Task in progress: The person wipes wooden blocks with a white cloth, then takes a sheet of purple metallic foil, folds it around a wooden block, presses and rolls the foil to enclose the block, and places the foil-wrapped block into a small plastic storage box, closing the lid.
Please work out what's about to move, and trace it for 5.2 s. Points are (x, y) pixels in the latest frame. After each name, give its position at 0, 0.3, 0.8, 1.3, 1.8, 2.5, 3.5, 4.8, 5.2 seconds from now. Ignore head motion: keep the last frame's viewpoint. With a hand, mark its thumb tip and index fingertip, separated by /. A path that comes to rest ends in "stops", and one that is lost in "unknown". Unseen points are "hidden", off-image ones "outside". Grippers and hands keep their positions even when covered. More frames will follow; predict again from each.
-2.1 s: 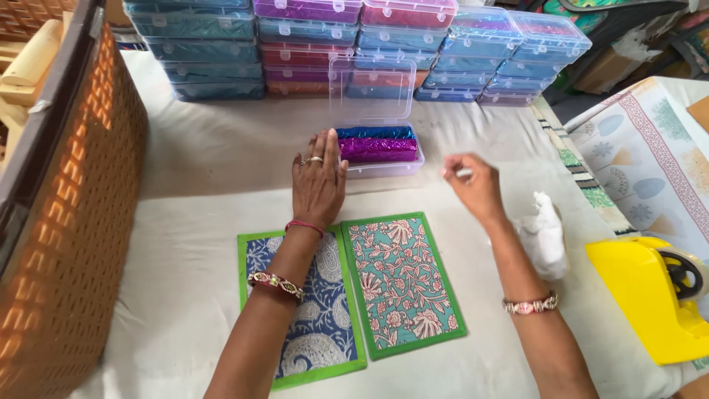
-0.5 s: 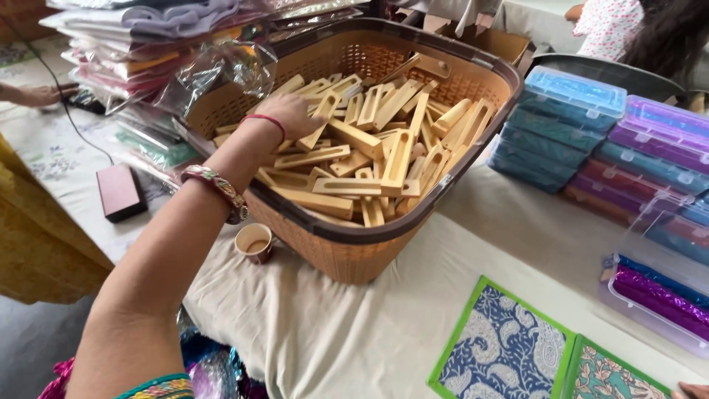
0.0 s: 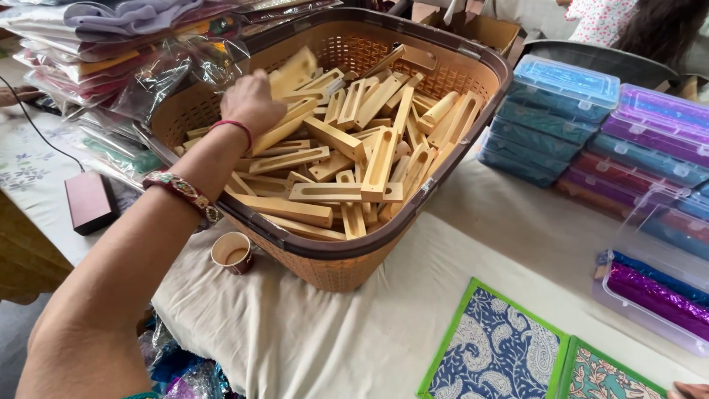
slotted wooden block: (288, 75) (358, 106) (359, 60) (566, 262) (500, 290) (532, 364) (541, 363) (549, 368) (552, 371)
slotted wooden block: hidden hidden (370, 75) (632, 357) (612, 364) (608, 375) outside outside outside
white cloth: outside outside outside outside outside outside outside (590, 386) (537, 382)
left hand: (279, 108)/(267, 91) (337, 136)/(338, 120) (337, 93)/(330, 94) (620, 340)/(613, 323) (497, 322)/(484, 289) (496, 375)/(508, 327) (499, 364)/(506, 328) (502, 374)/(502, 348) (497, 369)/(504, 346)

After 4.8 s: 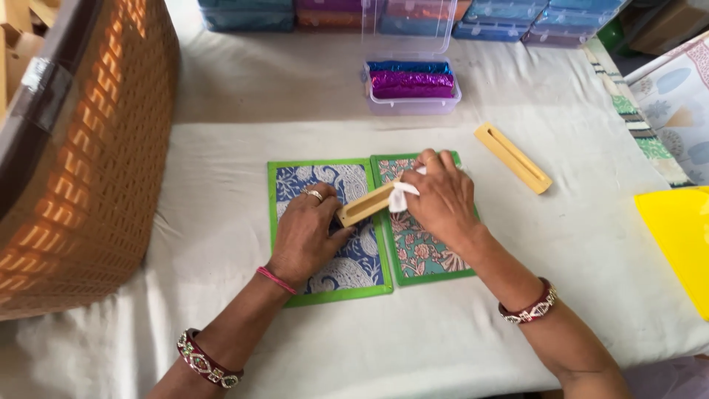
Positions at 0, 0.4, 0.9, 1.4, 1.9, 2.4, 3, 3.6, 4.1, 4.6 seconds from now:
slotted wooden block: (379, 199) (382, 200) (370, 185) (374, 187) (366, 185) (369, 190) (365, 188) (366, 182) (373, 187) (375, 189)
white cloth: (405, 193) (370, 221) (405, 169) (369, 191) (376, 185) (393, 166) (391, 162) (424, 158) (384, 194) (397, 179)
left hand: (350, 231)/(339, 210) (345, 231)/(340, 207) (347, 207)/(343, 192) (345, 225)/(347, 207) (344, 221)/(342, 186) (357, 224)/(349, 193) (355, 218)/(350, 191) (351, 212)/(344, 176) (354, 229)/(353, 184) (354, 229)/(355, 183)
right hand: (397, 193)/(399, 187) (377, 217)/(367, 207) (414, 181)/(404, 156) (382, 203)/(362, 186) (378, 212)/(353, 188) (399, 192)/(373, 169) (400, 192)/(381, 163) (424, 174)/(411, 157) (385, 210)/(375, 192) (398, 191)/(392, 183)

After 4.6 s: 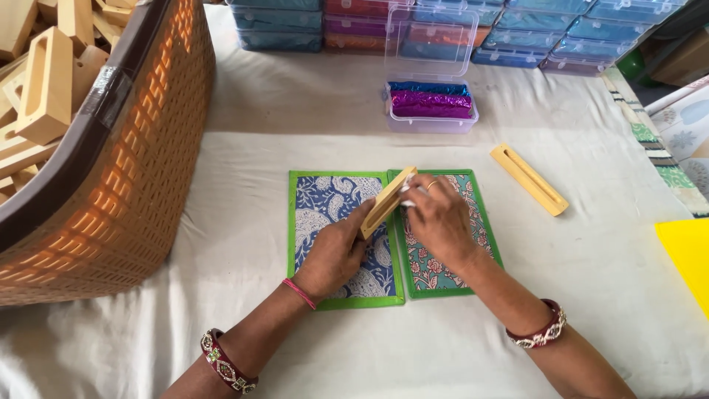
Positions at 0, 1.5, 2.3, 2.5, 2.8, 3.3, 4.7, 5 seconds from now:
slotted wooden block: (388, 203) (386, 204) (384, 195) (385, 192) (371, 198) (382, 202) (386, 194) (383, 200)
white cloth: (410, 193) (406, 169) (364, 202) (361, 202) (390, 180) (405, 171) (369, 207) (417, 181)
left hand: (365, 241)/(369, 196) (378, 239)/(367, 210) (361, 231)/(362, 212) (365, 227)/(365, 233) (357, 208)/(351, 187) (379, 232)/(367, 201) (345, 199)/(363, 210) (355, 206)/(365, 206)
right hand: (410, 206)/(405, 198) (416, 202)/(404, 170) (388, 236)/(365, 204) (394, 229)/(367, 202) (406, 216)/(391, 185) (417, 205)/(402, 177) (384, 236)/(364, 211) (424, 200)/(409, 188)

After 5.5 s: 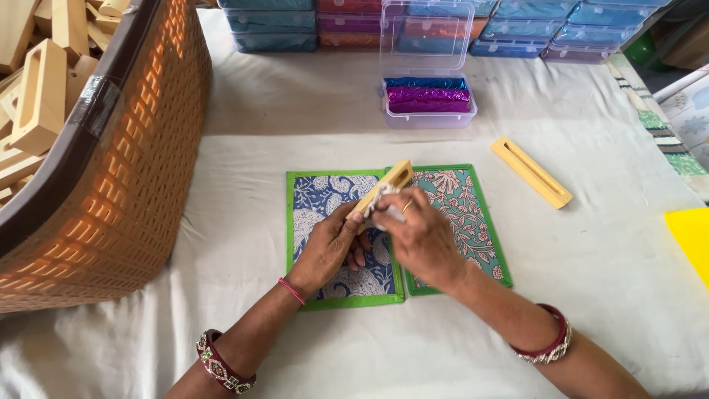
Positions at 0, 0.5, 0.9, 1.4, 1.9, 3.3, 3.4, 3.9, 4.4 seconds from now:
slotted wooden block: (381, 192) (384, 195) (394, 204) (382, 207) (379, 202) (386, 211) (386, 210) (382, 202) (388, 207)
white cloth: (385, 206) (385, 215) (365, 204) (405, 183) (381, 195) (408, 202) (414, 200) (392, 216) (364, 214)
left hand: (358, 213)/(367, 205) (364, 216)/(370, 205) (363, 224)/(367, 218) (357, 222)/(363, 191) (358, 223)/(341, 175) (374, 234)/(369, 207) (372, 232)/(368, 206) (361, 226)/(358, 193) (356, 226)/(353, 203)
right hand: (392, 222)/(379, 217) (390, 237)/(374, 226) (385, 234)/(364, 207) (418, 202)/(407, 175) (395, 223)/(382, 195) (417, 212)/(409, 204) (424, 210)/(417, 199) (405, 226)/(396, 210) (374, 241)/(363, 200)

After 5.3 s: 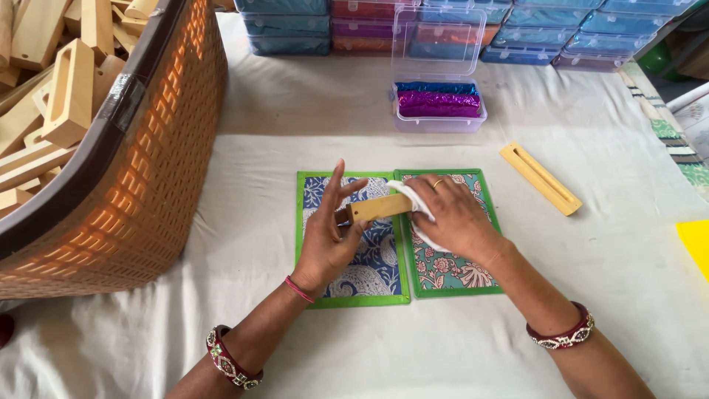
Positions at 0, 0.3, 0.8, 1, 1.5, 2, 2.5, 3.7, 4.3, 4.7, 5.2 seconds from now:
slotted wooden block: (388, 206) (372, 200) (388, 207) (399, 205) (399, 209) (401, 219) (421, 210) (387, 234) (374, 222) (375, 206) (398, 212)
white cloth: (418, 211) (410, 205) (413, 219) (391, 229) (429, 203) (403, 239) (388, 235) (387, 247) (388, 236) (425, 209) (403, 230)
left hand: (365, 221)/(338, 159) (341, 194)/(337, 186) (376, 225)/(364, 197) (380, 238)/(374, 206) (380, 242)/(377, 210) (380, 246)/(378, 209) (381, 245)/(361, 181) (378, 252)/(379, 222) (375, 240)/(366, 190) (363, 225)/(355, 204) (371, 250)/(373, 211)
right hand: (412, 219)/(409, 182) (407, 216)/(412, 184) (405, 218)/(406, 194) (393, 238)/(383, 219) (426, 211)/(432, 194) (395, 238)/(392, 216) (379, 235)/(378, 210) (387, 255)/(381, 224) (380, 243)/(380, 196) (428, 204)/(423, 181) (387, 246)/(373, 239)

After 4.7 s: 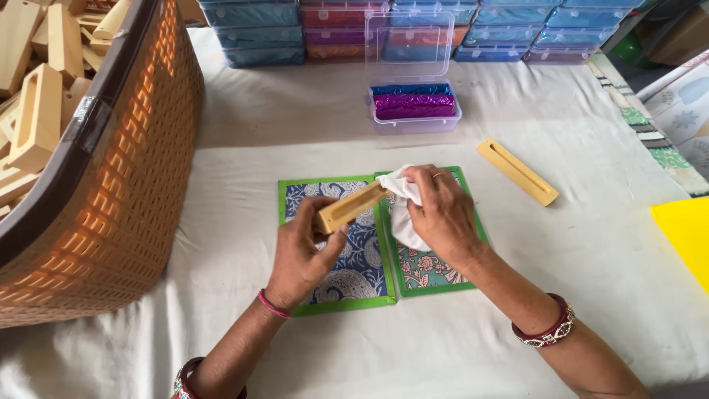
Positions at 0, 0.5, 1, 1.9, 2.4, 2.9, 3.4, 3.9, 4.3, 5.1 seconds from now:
slotted wooden block: (354, 205) (378, 210) (366, 214) (362, 210) (358, 219) (318, 187) (282, 172) stops
slotted wooden block: (517, 172) (517, 172) (517, 172) (517, 172) (517, 172) (517, 172) (502, 172) (372, 231) (381, 222) (387, 226)
white cloth: (404, 205) (384, 227) (410, 219) (413, 215) (383, 240) (452, 188) (520, 194) (399, 220) (422, 225) (423, 230)
left hand: (344, 225)/(334, 205) (354, 249)/(354, 210) (352, 229)/(341, 203) (331, 216)/(344, 227) (343, 226)/(361, 230) (318, 209)/(305, 185) (296, 205)/(277, 177) (355, 255)/(348, 212) (349, 262)/(352, 196) (356, 259)/(357, 201)
right hand: (408, 201)/(401, 178) (370, 245)/(356, 238) (407, 204)/(396, 191) (399, 202)/(397, 173) (365, 242)/(356, 202) (460, 179)/(450, 160) (501, 179)/(506, 159) (386, 231)/(374, 206) (380, 242)/(368, 240) (388, 245)/(377, 237)

